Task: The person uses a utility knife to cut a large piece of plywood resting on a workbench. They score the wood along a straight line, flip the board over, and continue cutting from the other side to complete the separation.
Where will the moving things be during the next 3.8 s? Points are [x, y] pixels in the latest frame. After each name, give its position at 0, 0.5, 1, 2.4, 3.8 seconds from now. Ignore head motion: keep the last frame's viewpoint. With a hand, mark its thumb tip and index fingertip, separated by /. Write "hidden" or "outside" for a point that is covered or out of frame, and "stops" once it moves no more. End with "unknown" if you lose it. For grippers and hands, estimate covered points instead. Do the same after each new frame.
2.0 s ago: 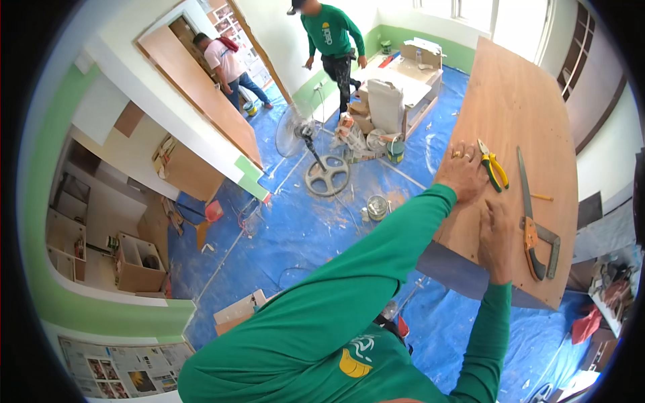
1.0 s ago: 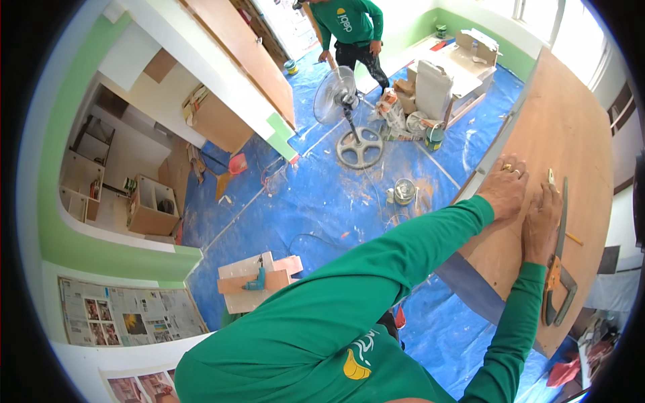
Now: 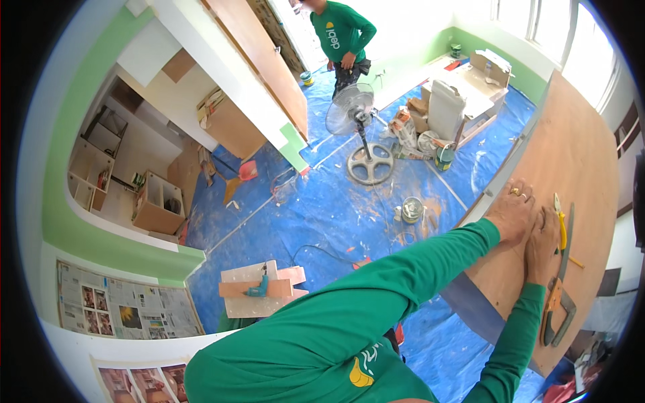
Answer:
hand saw with orange and black handle: [558, 281] [558, 281] [558, 281] [558, 281] [550, 309]
left hand: [526, 218]/[530, 195] [518, 264]/[520, 222] [472, 323]/[492, 282] [487, 323]/[506, 294] [472, 232]/[479, 225]
right hand: [544, 215]/[547, 210] [547, 213]/[547, 212] [548, 213]/[548, 212] [546, 220]/[550, 214] [541, 309]/[559, 303]

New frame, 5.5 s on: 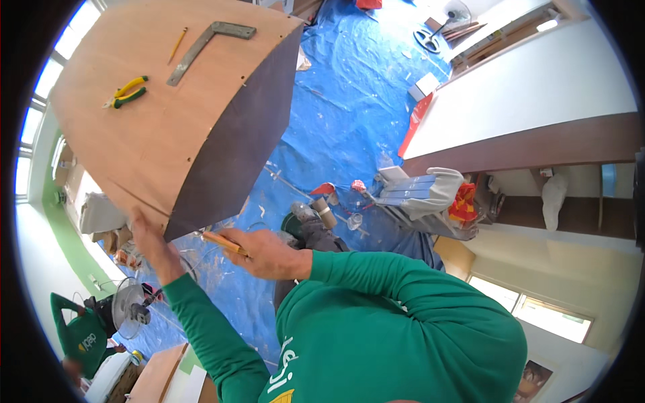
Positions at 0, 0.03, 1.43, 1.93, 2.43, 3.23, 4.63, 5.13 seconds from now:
hand saw with orange and black handle: [207, 236] [207, 234] [218, 256] [243, 248] [175, 138] [144, 130] stops
left hand: [134, 211]/[140, 202] [135, 213]/[139, 204] [137, 241]/[135, 237] [151, 226]/[150, 217] [148, 194]/[163, 198] unknown
right hand: [228, 255]/[221, 236] [228, 255]/[221, 237] [244, 271]/[228, 240] [252, 262]/[235, 239] [205, 153]/[188, 125] unknown

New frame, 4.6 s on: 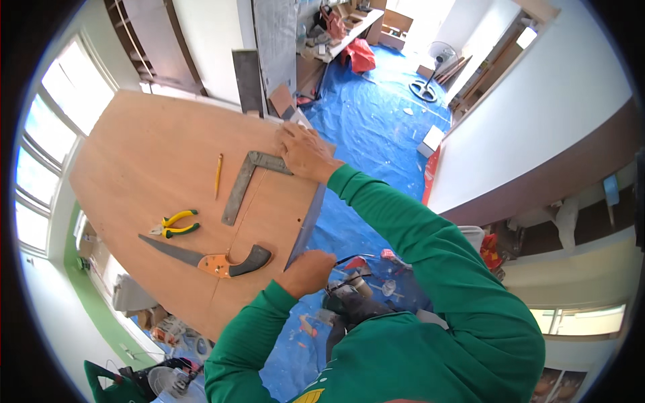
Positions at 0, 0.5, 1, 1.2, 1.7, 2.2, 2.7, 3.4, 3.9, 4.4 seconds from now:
tortoiseshell eyeglasses: [338, 274] [331, 273] [325, 272] [325, 278] [334, 285] [335, 272] [337, 267] [363, 268] [374, 275] [367, 275]
left hand: [325, 267]/[325, 264] [331, 282]/[329, 282] [323, 288]/[322, 285] [321, 291]/[318, 289] [318, 285]/[317, 281] [324, 269]/[321, 265] [322, 264]/[324, 261] [349, 270]/[347, 265] [363, 278]/[359, 271] [353, 276]/[353, 270]
right hand: [280, 148]/[278, 134] [279, 142]/[279, 134] [268, 153]/[281, 151] [267, 150]/[275, 144] [271, 152]/[278, 145] [274, 151]/[280, 139] [273, 156]/[280, 142] [285, 156]/[288, 138] stops

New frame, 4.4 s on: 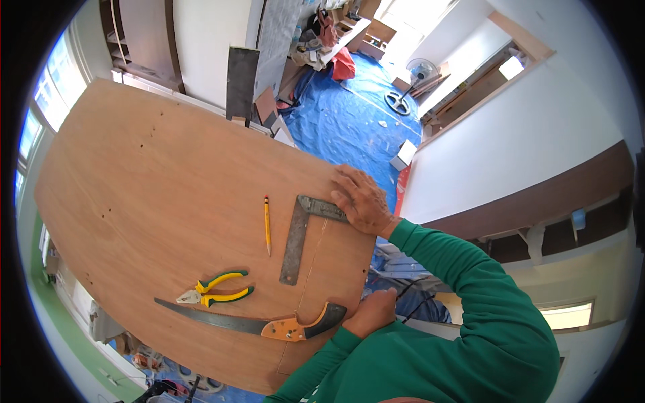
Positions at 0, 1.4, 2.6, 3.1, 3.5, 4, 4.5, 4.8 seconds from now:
tortoiseshell eyeglasses: [403, 304] [370, 316] [380, 336] [371, 308] [376, 307] hidden hidden hidden
left hand: [391, 306]/[390, 301] [365, 317]/[361, 313] [373, 339]/[369, 336] [359, 307]/[360, 302] [365, 307]/[365, 302] [371, 304]/[369, 303] stops
right hand: [336, 197]/[337, 177] [329, 169]/[331, 153] [522, 322]/[524, 283] [311, 228]/[317, 191] [322, 215]/[323, 187] [328, 217]/[329, 191] stops

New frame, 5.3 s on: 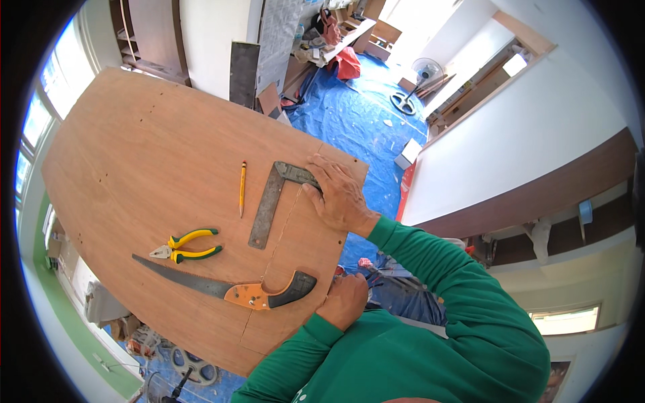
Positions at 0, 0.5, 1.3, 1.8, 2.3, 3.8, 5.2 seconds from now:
hand saw with orange and black handle: [230, 293] [230, 293] [230, 293] [230, 293] [230, 293] [261, 311] [352, 363]
tortoiseshell eyeglasses: hidden [371, 276] [348, 390] outside outside hidden hidden
left hand: [362, 290]/[358, 287] [366, 290]/[363, 290] outside outside unknown
right hand: [309, 188]/[311, 164] [309, 180]/[310, 159] [371, 276]/[348, 256] [482, 402]/[481, 391] [554, 389]/[554, 392] [274, 310]/[264, 288] [357, 363]/[349, 354]

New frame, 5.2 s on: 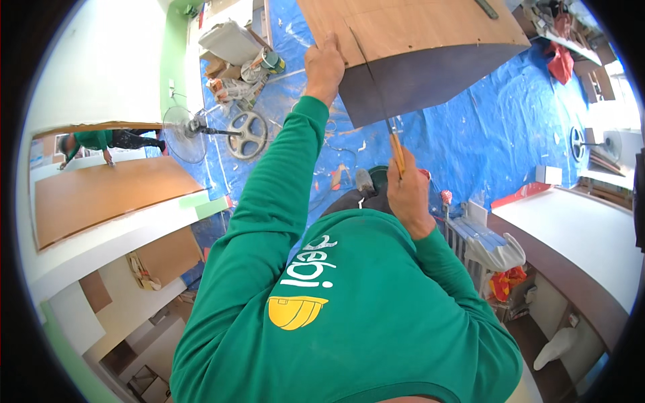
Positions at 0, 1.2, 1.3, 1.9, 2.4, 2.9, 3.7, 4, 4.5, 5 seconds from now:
hand saw with orange and black handle: [393, 136] [351, 64] [361, 61] [361, 63] [373, 75] [387, 117] [367, 63] [390, 142] [394, 159] [394, 155]
left hand: [331, 32]/[332, 46] [300, 35]/[306, 40] [301, 31]/[308, 37] [319, 30]/[322, 39] [324, 31]/[323, 45] [323, 32]/[324, 45] [323, 29]/[328, 39] [321, 34]/[325, 42] [317, 32]/[320, 44] [316, 33]/[318, 44]
right hand: [392, 156]/[396, 141] [353, 88]/[348, 73] [353, 90]/[348, 73] [361, 89]/[363, 87] [376, 112]/[373, 104] [382, 144]/[383, 136] [366, 98]/[368, 98] [384, 163]/[385, 155] [385, 171]/[386, 168] [385, 170]/[383, 166]

